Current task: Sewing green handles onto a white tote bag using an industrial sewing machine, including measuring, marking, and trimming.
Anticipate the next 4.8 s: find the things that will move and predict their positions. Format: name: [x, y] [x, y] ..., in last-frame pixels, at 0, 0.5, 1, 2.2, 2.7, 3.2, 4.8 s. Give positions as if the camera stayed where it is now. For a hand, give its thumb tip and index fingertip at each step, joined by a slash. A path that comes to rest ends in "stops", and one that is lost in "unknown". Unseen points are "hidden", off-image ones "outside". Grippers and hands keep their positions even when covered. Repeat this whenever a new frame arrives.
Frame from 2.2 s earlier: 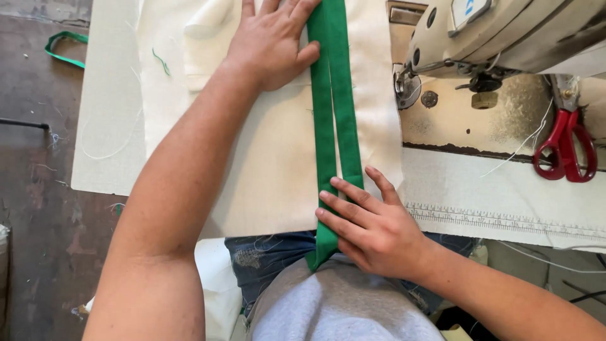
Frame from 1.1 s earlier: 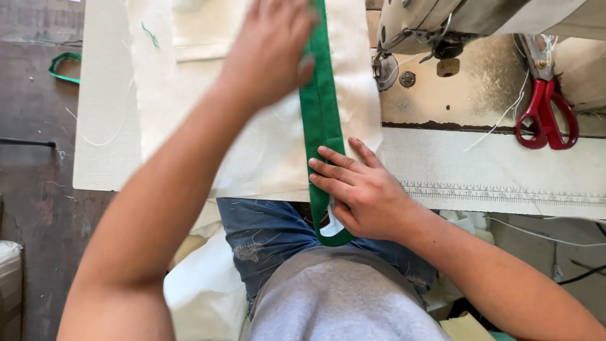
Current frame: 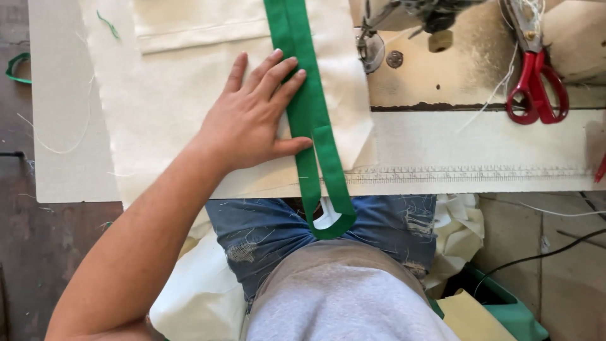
white tote bag panel: [223, 76] [207, 81] [209, 86] [208, 88] [239, 94] [245, 108] [373, 138]
green handle strap: [305, 99] [299, 97] [298, 100] [301, 104] [320, 103] [312, 105] [322, 123]
red pen: [600, 169] [344, 100] [328, 95] [324, 101] [539, 167] hidden hidden
left hand: [314, 143]/[303, 71] [310, 144]/[300, 64] [307, 143]/[296, 62] [307, 140]/[297, 62] [338, 166]/[323, 87] [325, 145]/[312, 85] [337, 146]/[322, 91]
right hand: [573, 163]/[575, 150] [344, 114]/[331, 110] [310, 111]/[324, 106] [303, 108]/[330, 118] [531, 119]/[546, 128] unknown

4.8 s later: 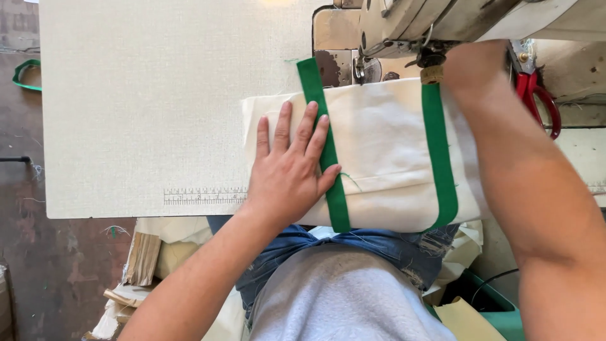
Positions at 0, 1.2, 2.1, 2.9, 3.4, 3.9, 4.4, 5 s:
white tote bag panel: [374, 156] [417, 153] [411, 152] [414, 151] [421, 141] [425, 147] [419, 148] [420, 144]
green handle strap: [325, 147] [361, 159] [350, 161] [350, 163] [355, 146] [354, 150] stops
left hand: [339, 169]/[325, 116] [352, 186]/[335, 118] [352, 187]/[326, 111] [356, 175]/[343, 115] [358, 152]/[352, 93] [356, 152]/[351, 95] [354, 150]/[356, 91] [357, 145]/[358, 88]
right hand: [424, 77]/[456, 83] [367, 163]/[359, 139] [354, 168]/[342, 130] [353, 168]/[347, 122] [359, 149]/[358, 99] [365, 136]/[365, 88] unknown

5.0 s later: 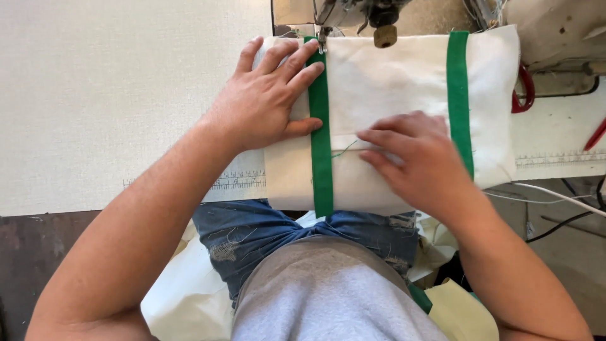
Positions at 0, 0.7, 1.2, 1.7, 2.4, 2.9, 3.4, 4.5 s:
white tote bag panel: [388, 118] [389, 123] [389, 123] [389, 128] [392, 124] [392, 123] [392, 135] [392, 135]
green handle strap: [321, 133] [323, 135] [320, 118] [319, 117] [320, 129] [323, 120] [324, 141] [287, 176]
red-handled scissors: [523, 87] [523, 87] [523, 74] [525, 102] [453, 211] [400, 186] [533, 168] [538, 154]
left hand: [323, 123]/[321, 63] [332, 154]/[337, 136] [324, 158]/[330, 160] [327, 154]/[329, 147] [320, 141]/[314, 149] [325, 137]/[318, 147] [339, 224]/[309, 230] [273, 249]/[289, 245]
right hand: [368, 151]/[364, 137] [426, 133]/[434, 115] [512, 95]/[514, 83] [524, 139]/[544, 121] [446, 255]/[481, 254] [401, 232]/[449, 216] [498, 204]/[536, 220] [503, 185]/[536, 188]

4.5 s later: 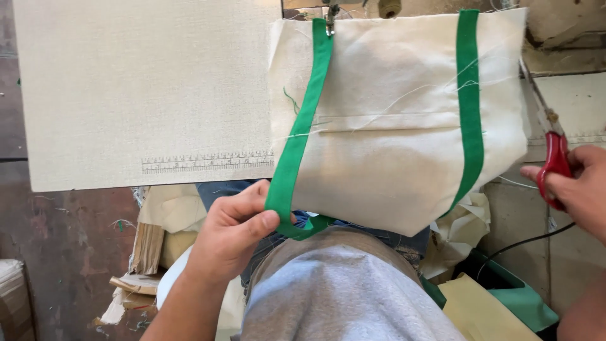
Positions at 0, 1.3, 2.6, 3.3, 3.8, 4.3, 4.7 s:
white tote bag panel: [398, 118] [385, 110] [386, 78] [380, 85] [387, 71] [381, 59] [383, 69]
green handle strap: [294, 152] [328, 137] [327, 104] [325, 117] [325, 103] [326, 99] [328, 111]
red-handled scissors: [554, 137] [535, 75] stops
left hand: [280, 220]/[296, 218] [282, 115]/[296, 100] [327, 95]/[319, 40] [318, 111]/[320, 79] [328, 117]/[324, 71] [329, 182]/[325, 118] [323, 134]/[318, 88]
right hand: [518, 170]/[553, 173] [332, 139]/[316, 129] [332, 128]/[328, 86] [334, 163]/[324, 134] [338, 159]/[325, 126] [336, 190]/[329, 159] [330, 182]/[326, 157]

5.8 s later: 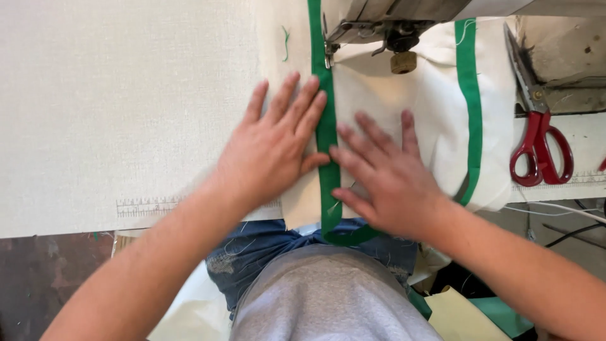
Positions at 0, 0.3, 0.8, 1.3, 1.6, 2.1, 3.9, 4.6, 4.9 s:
white tote bag panel: [388, 104] [392, 102] [398, 101] [391, 98] [391, 91] [396, 89] [397, 72] [399, 74] [375, 81]
green handle strap: [327, 137] [330, 145] [335, 145] [331, 129] [331, 121] [331, 129] [327, 91] [328, 86] [322, 89]
left hand: [332, 161]/[327, 98] [330, 190]/[326, 125] [334, 166]/[322, 133] [337, 157]/[328, 103] [338, 146]/[331, 87] [336, 161]/[331, 103] [333, 88]/[328, 23] [336, 90]/[335, 22] outside
right hand: [334, 196]/[330, 151] [339, 215]/[329, 194] [357, 222]/[334, 203] [342, 209]/[338, 164] [337, 193]/[336, 144] [341, 205]/[337, 173] unknown

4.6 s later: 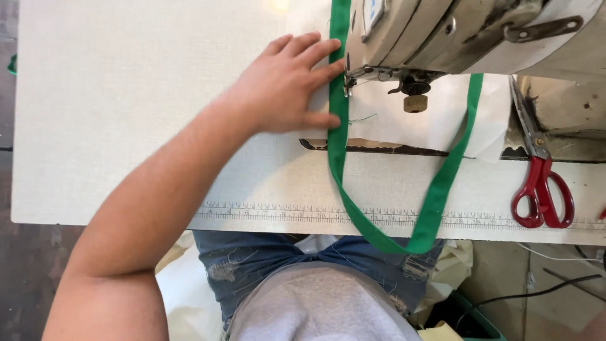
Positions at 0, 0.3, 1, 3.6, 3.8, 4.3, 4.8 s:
white tote bag panel: [402, 114] [381, 116] [261, 80] [266, 179] [259, 175] [261, 175] [251, 172]
green handle strap: [337, 118] [332, 119] [314, 106] [338, 153] [333, 149] stops
left hand: [343, 123]/[348, 63] [283, 5]/[309, 1] [310, 131]/[328, 108] [341, 178]/[337, 110] [342, 172]/[336, 106] [342, 173]/[339, 109] [341, 179]/[336, 106]

